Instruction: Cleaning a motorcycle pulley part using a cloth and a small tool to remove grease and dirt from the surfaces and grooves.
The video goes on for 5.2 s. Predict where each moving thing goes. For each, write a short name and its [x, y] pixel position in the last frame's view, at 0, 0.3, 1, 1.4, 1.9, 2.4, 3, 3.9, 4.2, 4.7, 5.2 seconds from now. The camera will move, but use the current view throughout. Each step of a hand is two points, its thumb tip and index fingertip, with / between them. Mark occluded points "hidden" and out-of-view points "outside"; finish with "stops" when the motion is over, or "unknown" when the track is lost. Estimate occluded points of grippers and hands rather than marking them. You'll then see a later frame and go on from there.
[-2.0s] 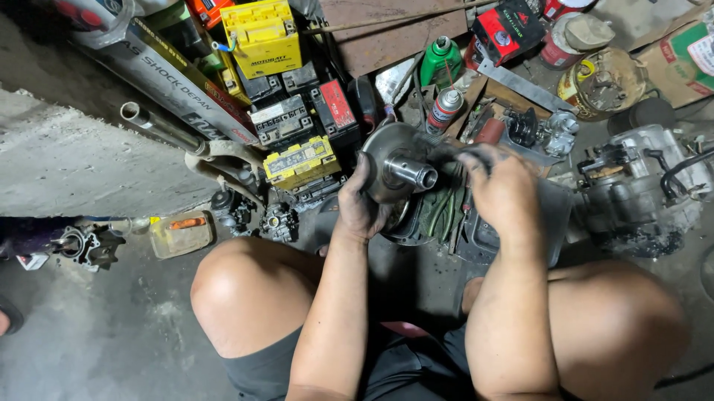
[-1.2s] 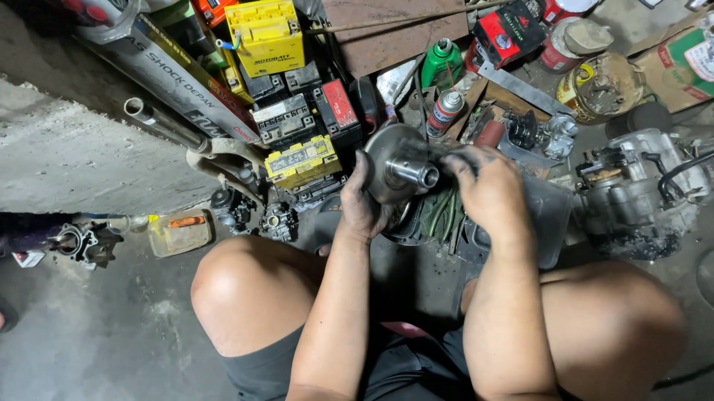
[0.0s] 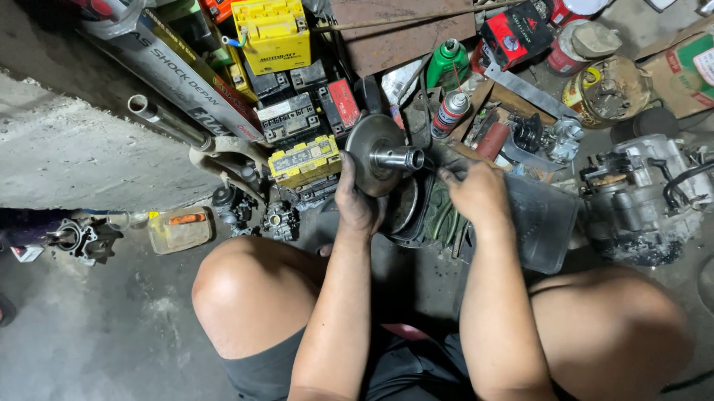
metal pulley disc with shaft: [377, 156] [376, 153] [374, 156] [373, 155] [372, 153] [379, 156] [385, 157] [398, 167] [400, 167] [396, 164] [385, 160]
small black-handled brush: [437, 169] [464, 149] [457, 168] [457, 165] [456, 168] [455, 171] [470, 160] [469, 168] stops
left hand: [338, 152]/[367, 133] [349, 151]/[357, 124] [362, 154]/[361, 117] [360, 153]/[358, 117] [344, 149]/[348, 125] [337, 148]/[371, 134] [338, 145]/[375, 129] [350, 151]/[393, 140] [349, 149]/[394, 139] [349, 150]/[389, 140] [340, 146]/[378, 130]
right hand: [446, 176]/[456, 176] [473, 161]/[472, 160] [476, 174]/[477, 170] [479, 174]/[480, 169] [477, 179]/[477, 172] [475, 175]/[471, 169] [485, 168]/[482, 167] [483, 164]/[476, 170] stops

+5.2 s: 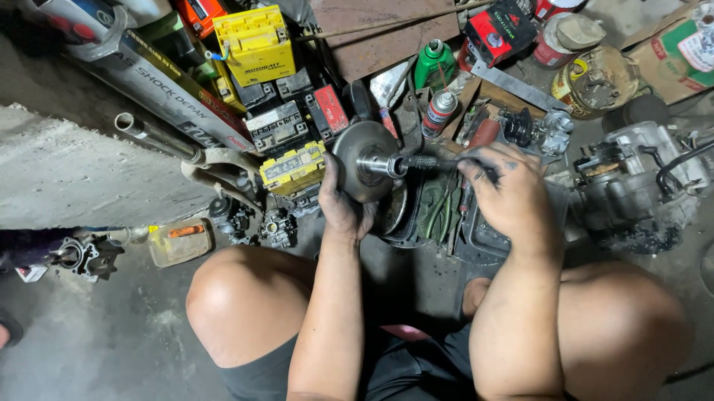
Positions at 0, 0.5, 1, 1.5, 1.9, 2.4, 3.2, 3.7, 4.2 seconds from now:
small black-handled brush: [447, 165] [446, 164] [444, 171] [449, 155] [444, 165] [446, 166] [446, 171] [447, 170] [461, 155]
left hand: [321, 151]/[360, 134] [337, 156]/[345, 121] [336, 153]/[344, 124] [326, 154]/[349, 138] [334, 153]/[343, 127] [338, 155]/[346, 120] [344, 163]/[345, 120] [345, 159]/[347, 120] [327, 154]/[345, 131]
right hand: [462, 159]/[458, 163] [455, 163]/[459, 163] [461, 166]/[458, 171] [459, 161]/[464, 157] [457, 166]/[462, 163] [459, 167]/[461, 165] [464, 172]/[461, 176] [458, 168]/[460, 166] [468, 160]/[475, 155]

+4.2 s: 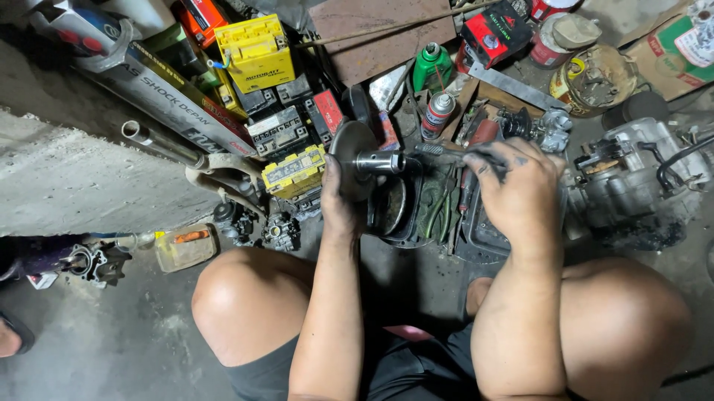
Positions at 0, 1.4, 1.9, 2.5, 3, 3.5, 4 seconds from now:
small black-handled brush: [457, 155] [442, 165] [439, 174] [441, 174] [437, 175] [445, 166] [439, 160]
left hand: [326, 157]/[344, 134] [320, 158]/[354, 140] [332, 158]/[345, 128] [348, 166]/[350, 124] [352, 163]/[354, 127] [355, 158]/[355, 129] [325, 155]/[357, 142]
right hand: [465, 160]/[471, 155] [452, 170]/[456, 167] [458, 175]/[459, 177] [459, 170]/[458, 187] [457, 175]/[461, 176] [450, 172]/[455, 162] [445, 167]/[446, 162]

